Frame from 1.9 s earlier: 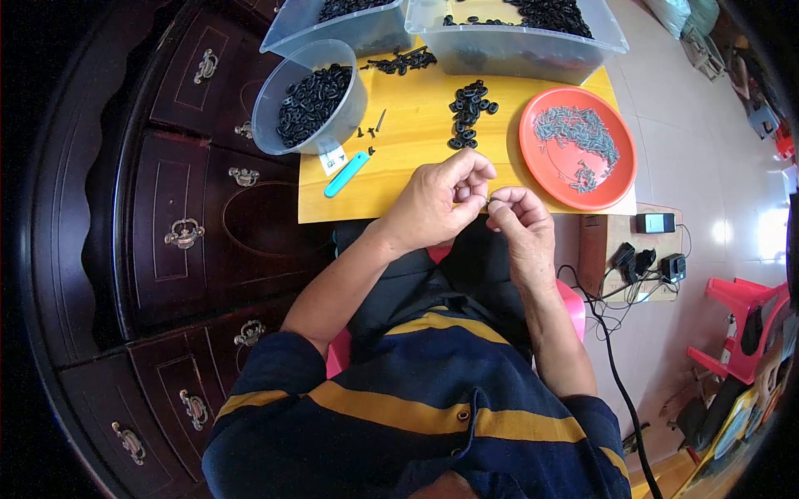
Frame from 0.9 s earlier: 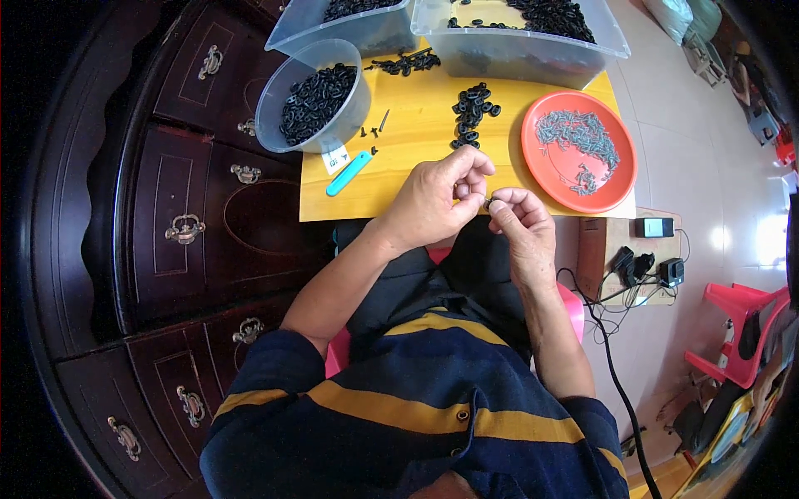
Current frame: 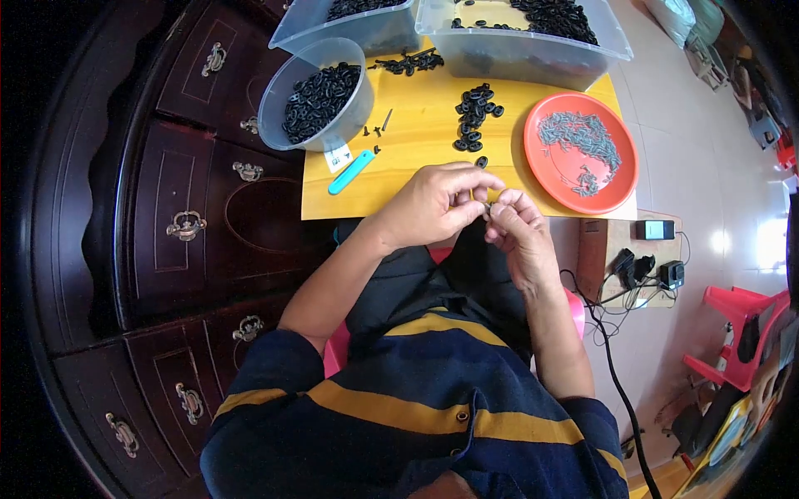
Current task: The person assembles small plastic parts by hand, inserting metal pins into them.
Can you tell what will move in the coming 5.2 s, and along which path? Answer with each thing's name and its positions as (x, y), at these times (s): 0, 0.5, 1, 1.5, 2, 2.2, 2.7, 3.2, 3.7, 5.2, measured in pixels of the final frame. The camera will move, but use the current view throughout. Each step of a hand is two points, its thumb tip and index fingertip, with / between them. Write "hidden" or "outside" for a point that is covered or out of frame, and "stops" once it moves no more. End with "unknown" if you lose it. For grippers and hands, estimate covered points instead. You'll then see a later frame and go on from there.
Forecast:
black plastic base part: (491, 208) (491, 212) (495, 201) (493, 204) (497, 199) (500, 200) (502, 201) (500, 201) (507, 198) (529, 187)
black oval plastic cap: (482, 162) (482, 162) (482, 162) (482, 162) (482, 162) (485, 158) (510, 164) (511, 164) (509, 156) (518, 244)
small metal pin: (487, 206) (490, 203) (493, 200) (491, 201) (491, 198) (493, 197) (496, 197) (495, 197) (503, 193) hidden
left hand: (480, 206)/(495, 189) (484, 211)/(485, 206) (489, 201)/(484, 200) (486, 198)/(488, 197) (474, 164)/(474, 159) (482, 162)/(478, 155) (496, 162)/(495, 155) (506, 167)/(503, 159) (505, 160)/(499, 155) (511, 246)/(523, 242)
right hand: (499, 204)/(500, 204) (502, 207)/(498, 211) (500, 202)/(497, 200) (502, 201)/(498, 202) (502, 200)/(498, 191) (505, 199)/(501, 191) (506, 202)/(502, 192) (507, 199)/(501, 190) (514, 197)/(509, 189) (539, 190)/(532, 183)

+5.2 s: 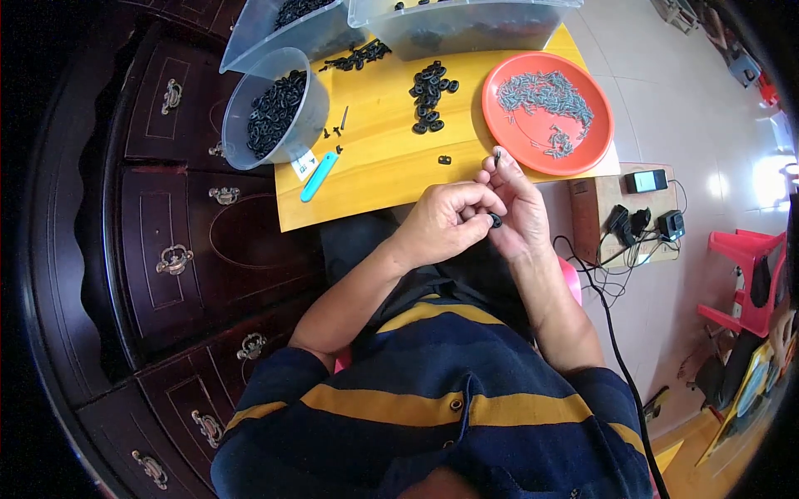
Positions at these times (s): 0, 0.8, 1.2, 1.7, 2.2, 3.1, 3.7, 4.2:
black plastic base part: (497, 158) (501, 158) (497, 161) (481, 169) (467, 179) (461, 181) (469, 178) (469, 179)
black oval plastic cap: (494, 220) (489, 212) (471, 195) (447, 173) (451, 171) (457, 176) (468, 174) (466, 176)
left hand: (487, 222)/(500, 216) (485, 215)/(489, 210) (496, 229)/(504, 214) (448, 185)/(455, 165) (448, 181)/(455, 160) (450, 182)/(465, 167) (469, 188)/(473, 159) (469, 186)/(472, 166)
right hand: (507, 159)/(499, 154) (510, 161)/(504, 151) (507, 165)/(497, 152) (488, 169)/(484, 161) (473, 177)/(469, 169) (468, 180)/(462, 174) (485, 172)/(474, 172) (485, 175)/(475, 178)

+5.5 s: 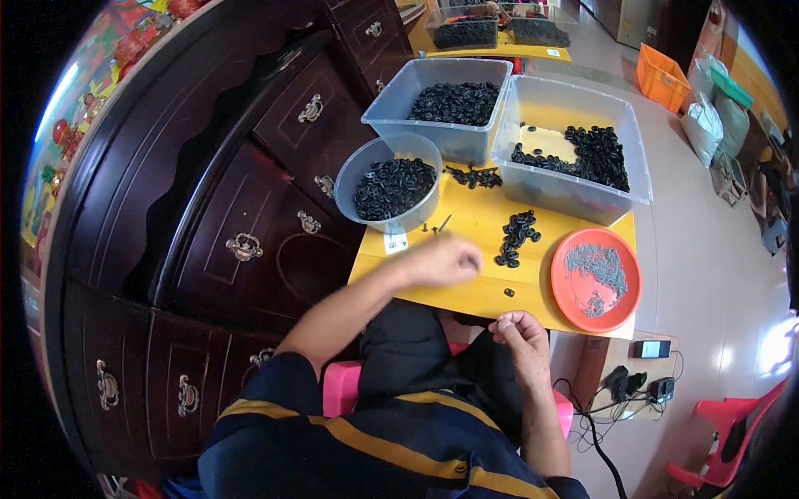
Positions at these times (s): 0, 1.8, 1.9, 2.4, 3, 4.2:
left hand: (473, 266)/(479, 264) (540, 299)/(543, 292) (544, 296)/(548, 288) (577, 297)/(576, 292) stops
right hand: (505, 320)/(500, 322) (527, 309)/(524, 306) (522, 310)/(520, 306) (497, 318)/(494, 313) stops

